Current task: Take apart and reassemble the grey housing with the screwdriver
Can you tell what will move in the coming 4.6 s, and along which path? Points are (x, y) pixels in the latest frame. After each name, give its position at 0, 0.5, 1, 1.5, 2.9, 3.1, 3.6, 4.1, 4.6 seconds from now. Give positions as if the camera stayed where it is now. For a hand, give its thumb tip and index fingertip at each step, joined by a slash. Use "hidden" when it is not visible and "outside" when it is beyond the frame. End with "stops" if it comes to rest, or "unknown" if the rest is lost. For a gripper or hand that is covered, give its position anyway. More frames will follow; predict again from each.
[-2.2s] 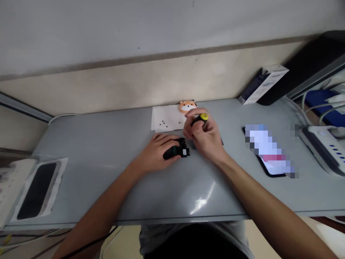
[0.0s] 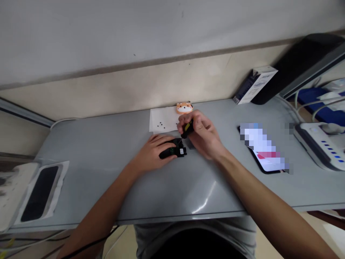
black and yellow screwdriver: (186, 132) (187, 134) (192, 131) (192, 133) (186, 133) (195, 131) (193, 126) (195, 132) (195, 131)
right hand: (196, 116)/(188, 124) (198, 113)/(193, 127) (191, 117)/(194, 122) (191, 118)/(193, 129) (194, 115)/(188, 126) (199, 109)/(196, 121) (207, 104)/(189, 117) (201, 115)/(196, 130) (190, 118)/(196, 125)

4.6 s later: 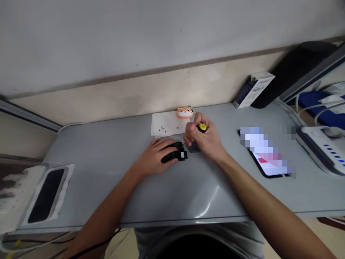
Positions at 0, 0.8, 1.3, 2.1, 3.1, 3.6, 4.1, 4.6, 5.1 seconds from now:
black and yellow screwdriver: (195, 135) (187, 136) (187, 135) (186, 137) (194, 127) (191, 122) (187, 125) (184, 127) (184, 128)
small black screw: hidden hidden hidden hidden (176, 128) (175, 128) (162, 134) hidden hidden
left hand: (176, 158)/(178, 152) (177, 159)/(178, 153) (177, 159)/(178, 152) (176, 158)/(179, 152) (176, 159)/(178, 152) (162, 142)/(167, 140) (161, 139)/(161, 133) (161, 137)/(162, 138) (159, 139)/(161, 134)
right hand: (189, 123)/(195, 129) (195, 117)/(193, 126) (196, 119)/(191, 130) (194, 118)/(189, 130) (196, 113)/(198, 117) (189, 118)/(193, 117) (195, 114)/(195, 117) (191, 116)/(192, 120) (190, 117)/(191, 121)

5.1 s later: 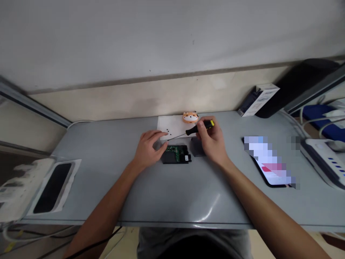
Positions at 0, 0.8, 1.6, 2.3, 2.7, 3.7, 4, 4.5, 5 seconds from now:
black and yellow screwdriver: (191, 131) (187, 137) (176, 139) (179, 137) stops
left hand: (165, 140)/(167, 136) (162, 145)/(169, 148) stops
right hand: (198, 120)/(198, 124) (188, 128)/(192, 131) (172, 135)/(176, 133) (181, 119)/(175, 120) (184, 118)/(184, 127) (186, 115)/(183, 126) (178, 119)/(180, 125) (182, 117)/(185, 125) (181, 117)/(185, 125)

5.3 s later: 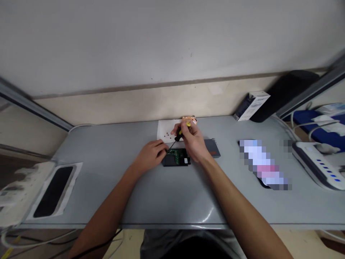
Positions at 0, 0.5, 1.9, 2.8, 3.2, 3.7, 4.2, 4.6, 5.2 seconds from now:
black and yellow screwdriver: (179, 137) (201, 129) (205, 131) (197, 135) (193, 138) (193, 139) (186, 134) (191, 131) (204, 137)
housing base with green circuit board: (176, 158) (176, 158) hidden (180, 152) (181, 151) (181, 152) (177, 151) stops
grey housing cover: (210, 148) (210, 148) (183, 155) (180, 144) (180, 143) (180, 145) (177, 144) stops
small black screw: hidden hidden hidden hidden hidden hidden hidden (170, 133) (186, 145)
left hand: (163, 149)/(169, 152) (162, 150)/(169, 151) (178, 168)/(178, 148) (169, 147)/(171, 151) (167, 153)/(172, 147) (168, 152)/(169, 153) (164, 152)/(169, 153) (162, 150)/(167, 150) (173, 150)/(177, 152)
right hand: (182, 122)/(181, 128) (193, 122)/(192, 122) (221, 113)/(205, 127) (210, 119)/(199, 131) (202, 122)/(194, 135) (202, 122)/(195, 134) (189, 128)/(186, 133) (200, 122)/(193, 130) (212, 122)/(211, 130)

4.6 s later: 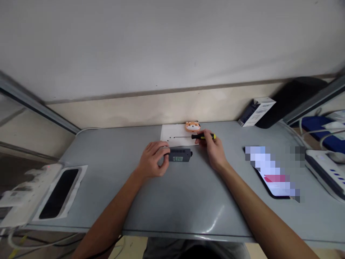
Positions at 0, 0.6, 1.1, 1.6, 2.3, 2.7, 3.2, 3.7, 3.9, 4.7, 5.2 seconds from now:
black and yellow screwdriver: (196, 137) (208, 142) (207, 144) (205, 141) (188, 140) (195, 135) (194, 137) (201, 140) (202, 143) (196, 145) (198, 143)
housing base with green circuit board: (178, 157) (180, 157) (182, 157) (180, 157) (178, 157) (184, 160) (186, 164) (188, 162) hidden hidden hidden
grey housing cover: (178, 151) (180, 151) (182, 152) (180, 152) (178, 151) (184, 149) (185, 164) (189, 170) (187, 162) (187, 158) (187, 158)
small black screw: (174, 137) (190, 150) hidden hidden hidden hidden hidden hidden hidden hidden hidden
small black screw: hidden hidden hidden hidden (171, 137) (174, 133) (174, 136) (181, 145) (181, 150) hidden hidden
left hand: (166, 155)/(171, 155) (177, 155)/(181, 157) (181, 156)/(186, 155) (179, 157)/(188, 155) (166, 157)/(173, 151) (172, 154)/(173, 151) (177, 166)/(180, 153) (178, 170)/(179, 160) (178, 158)/(178, 162) (170, 155)/(176, 154) (170, 155)/(178, 156)
right hand: (204, 128)/(198, 136) (216, 127)/(216, 136) (214, 128)/(215, 136) (215, 126)/(213, 135) (189, 138)/(187, 138) (202, 129)/(195, 134) (201, 129)/(195, 135) (209, 128)/(206, 136) (208, 131)/(207, 137) (202, 133)/(199, 141) (205, 132)/(202, 138)

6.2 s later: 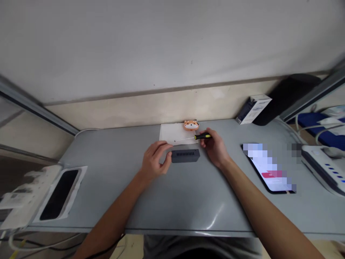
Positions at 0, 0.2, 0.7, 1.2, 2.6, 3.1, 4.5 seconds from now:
black and yellow screwdriver: (197, 137) (202, 141) (205, 141) (203, 142) (203, 167) (207, 162) (194, 165)
grey housing cover: (185, 155) (185, 155) (175, 154) (177, 157) (183, 156) stops
left hand: (168, 152)/(172, 147) (177, 160)/(180, 151) (167, 157)/(177, 148) (175, 158)/(183, 150) (173, 151)/(176, 149) (165, 148)/(169, 146) (175, 158)/(179, 157)
right hand: (205, 127)/(201, 134) (208, 130)/(209, 134) (214, 130)/(215, 135) (211, 131)/(210, 137) (200, 158)/(209, 172) (208, 149)/(212, 165) (198, 153)/(194, 168)

